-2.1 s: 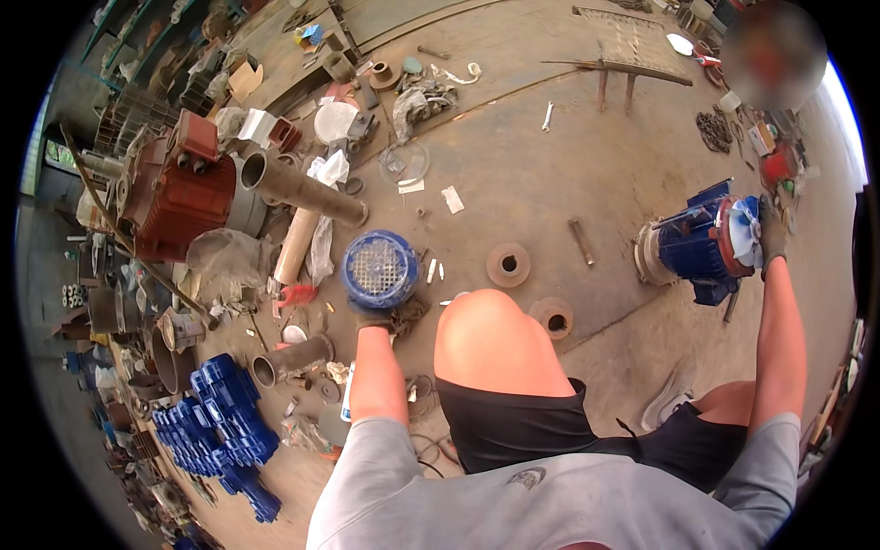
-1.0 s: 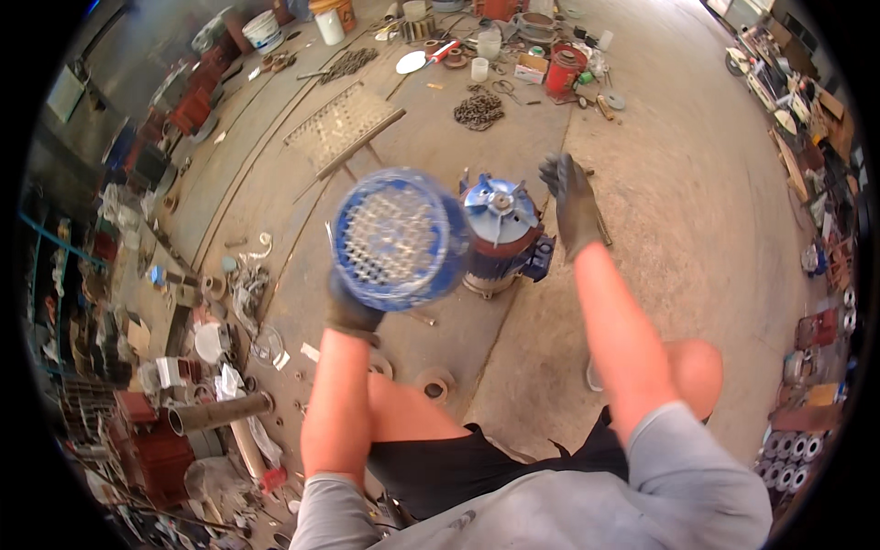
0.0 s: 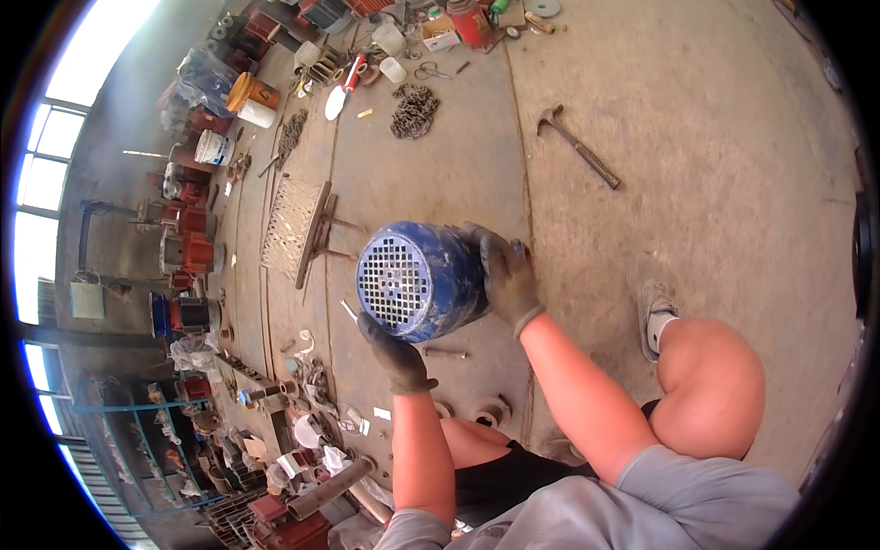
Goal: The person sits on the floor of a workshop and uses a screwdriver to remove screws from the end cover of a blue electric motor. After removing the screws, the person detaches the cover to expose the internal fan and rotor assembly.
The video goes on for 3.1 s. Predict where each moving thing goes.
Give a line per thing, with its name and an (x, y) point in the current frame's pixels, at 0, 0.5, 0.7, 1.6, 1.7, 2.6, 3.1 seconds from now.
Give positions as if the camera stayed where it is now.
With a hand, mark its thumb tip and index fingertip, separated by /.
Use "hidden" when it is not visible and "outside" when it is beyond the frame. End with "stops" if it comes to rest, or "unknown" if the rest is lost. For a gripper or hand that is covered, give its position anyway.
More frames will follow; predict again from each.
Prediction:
left hand: (360, 320)/(368, 293) (349, 303)/(370, 281) (353, 293)/(369, 270) (346, 276)/(364, 256) (352, 277)/(369, 258) (361, 270)/(378, 254) (356, 270)/(376, 252)
right hand: (483, 241)/(471, 230) (474, 250)/(468, 229) (482, 263)/(474, 239) (490, 288)/(478, 252) stops

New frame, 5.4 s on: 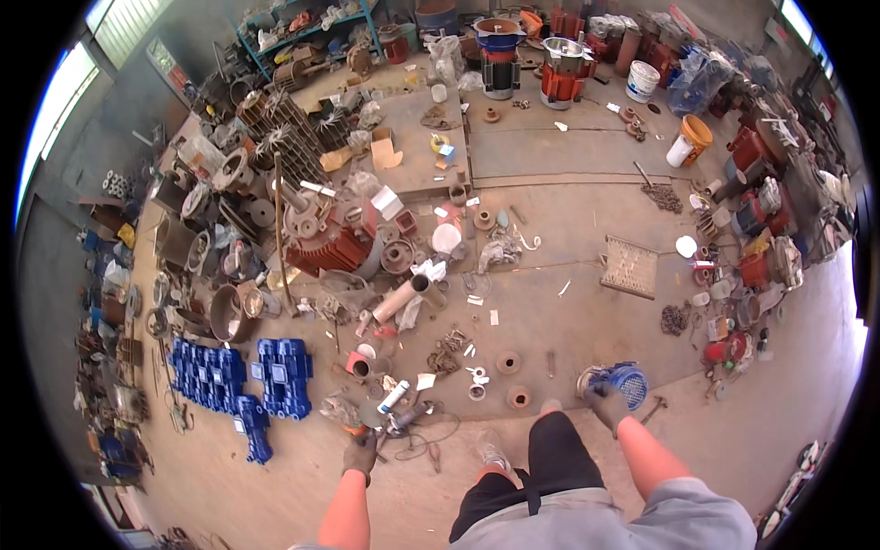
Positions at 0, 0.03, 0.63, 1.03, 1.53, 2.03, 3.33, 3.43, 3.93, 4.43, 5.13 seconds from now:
black and yellow screwdriver: hidden hidden hidden hidden (509, 209) (475, 146) hidden hidden hidden hidden hidden
left hand: (378, 435)/(374, 438) (370, 436)/(366, 440) (432, 399)/(425, 409) (473, 292)/(476, 302) (465, 279)/(467, 291) (459, 153)/(458, 162) (448, 98)/(456, 105) (462, 93)/(470, 101) (477, 87)/(486, 89) stops
right hand: (587, 391)/(591, 394) (586, 381)/(589, 384) (493, 243)/(495, 243) (485, 244)/(488, 243) (507, 210)/(513, 214) (486, 145)/(486, 152) (444, 90)/(441, 88) (441, 95)/(438, 95) (445, 102)/(445, 103) (454, 109)/(455, 111) (450, 92)/(450, 95)

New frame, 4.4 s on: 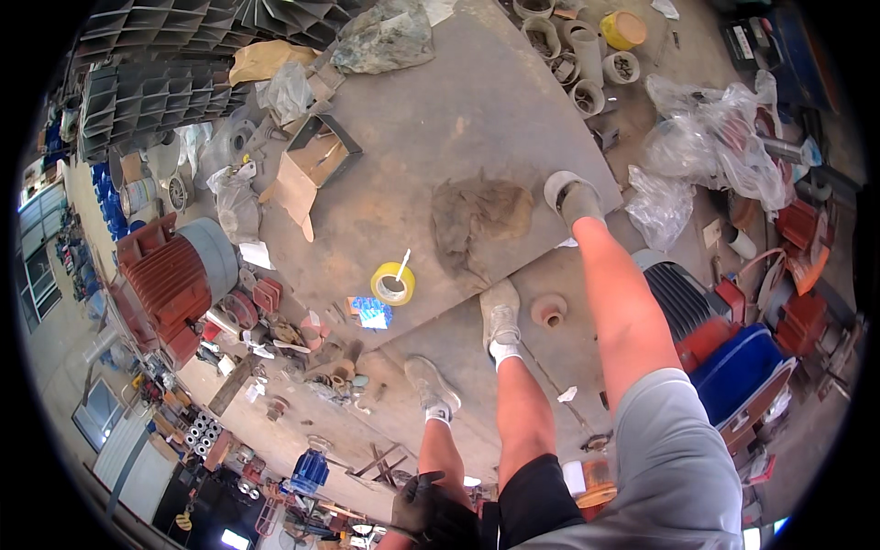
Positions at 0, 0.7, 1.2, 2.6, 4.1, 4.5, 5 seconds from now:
black and yellow screwdriver: hidden hidden hidden outside outside outside (281, 542)
left hand: (427, 479)/(438, 476) (416, 490)/(431, 486) (379, 508)/(403, 495) outside outside outside (292, 547)/(290, 542)
right hand: (563, 195)/(563, 191) (584, 204)/(581, 198) (585, 321)/(562, 311) (667, 361)/(660, 357) outside outside (280, 545)/(281, 541)

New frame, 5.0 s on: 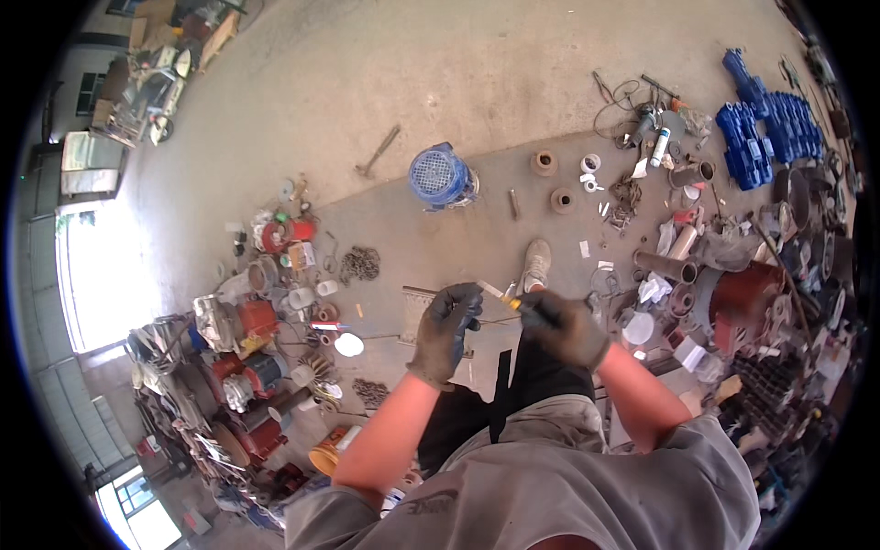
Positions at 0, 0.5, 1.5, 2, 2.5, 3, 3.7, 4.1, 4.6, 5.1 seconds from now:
black and yellow screwdriver: (516, 304) (521, 143) (458, 182) (474, 180) (476, 190) (466, 191) (500, 196) (500, 195) (496, 196) (492, 194)
small brass screw: hidden hidden hidden hidden (441, 166) (435, 165) (470, 178) (475, 177) (470, 180) (466, 178)
left hand: (467, 297)/(476, 290) (476, 209)/(486, 213) (427, 186)/(442, 183) (426, 157)/(432, 165) (439, 153)/(445, 163) (429, 151)/(438, 160) (394, 156)/(404, 164) (405, 165)/(408, 177) stops
right hand: (527, 320)/(521, 305) (521, 157)/(524, 142) (460, 197)/(466, 181) (480, 194)/(484, 185) (482, 204)/(488, 195) (469, 201)/(473, 196) (506, 203)/(508, 199) (506, 203)/(508, 201) stops

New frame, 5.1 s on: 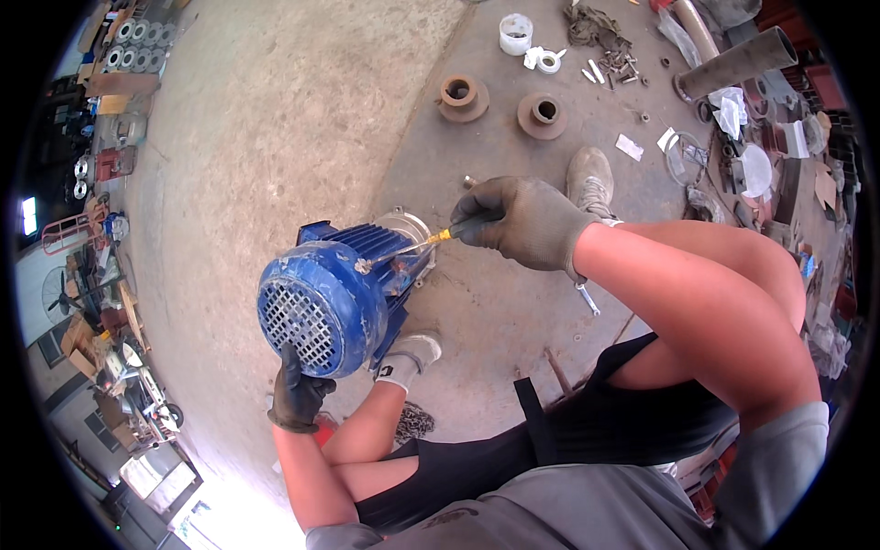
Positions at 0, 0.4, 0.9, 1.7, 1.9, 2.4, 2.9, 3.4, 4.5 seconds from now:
black and yellow screwdriver: (441, 236) (438, 236) (433, 231) (422, 215) (422, 220) (429, 215) (435, 209) (426, 212) (430, 216)
small brass screw: (366, 265) (365, 265) (364, 268) (364, 266) (363, 267) (368, 265) (381, 252) (377, 259) (375, 262)
left hand: (282, 343)/(317, 337) (282, 345)/(317, 339) (284, 344)/(315, 335) (286, 340)/(319, 339) (286, 339)/(319, 340) (292, 338)/(321, 345) (297, 333)/(319, 351) (301, 332)/(320, 356) (305, 334)/(327, 352)
right hand: (474, 240)/(468, 227) (468, 235)/(461, 217) (464, 230)/(452, 212) (447, 180)/(453, 174) (448, 182)/(454, 178) (457, 189)/(463, 185) (457, 163)/(478, 179) (445, 144)/(461, 175) (454, 168)/(474, 185)

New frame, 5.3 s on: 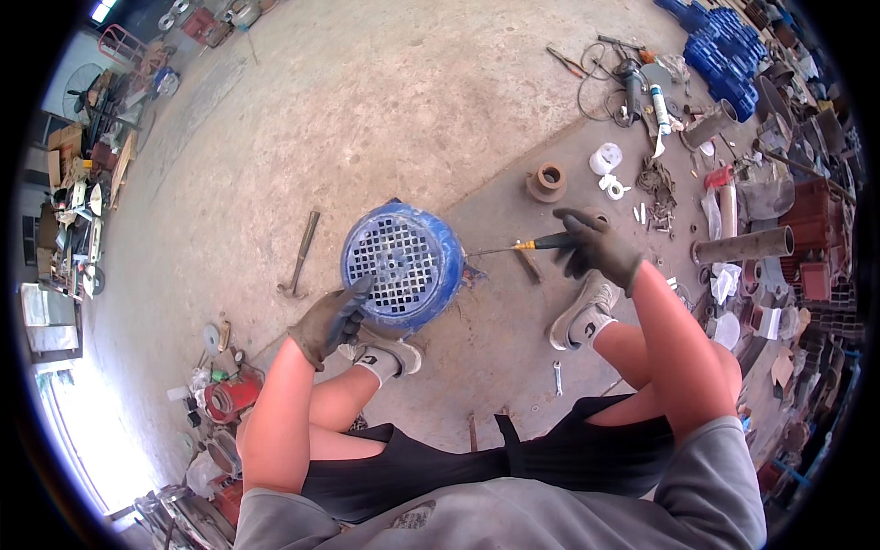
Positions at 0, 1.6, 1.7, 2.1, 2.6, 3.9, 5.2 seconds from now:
blue fan cover with grille: (400, 265) (429, 242) (440, 238) stops
blue electric motor: (462, 269) (431, 256) (438, 254) (455, 299) stops
black and yellow screwdriver: (527, 245) (490, 140) (483, 132) (587, 195) (530, 381) (517, 364) (514, 320)
left hand: (364, 275)/(362, 307) (498, 302)/(482, 294) (508, 297)/(491, 287) (499, 348)/(507, 338) (482, 320)/(487, 326) (438, 297)/(446, 292) (418, 286)/(423, 280)
right hand: (567, 228)/(559, 222) (485, 155)/(481, 163) (482, 148)/(479, 156) (584, 220)/(566, 221) (544, 402)/(530, 404) (530, 383)/(521, 372) (487, 310)/(497, 300)

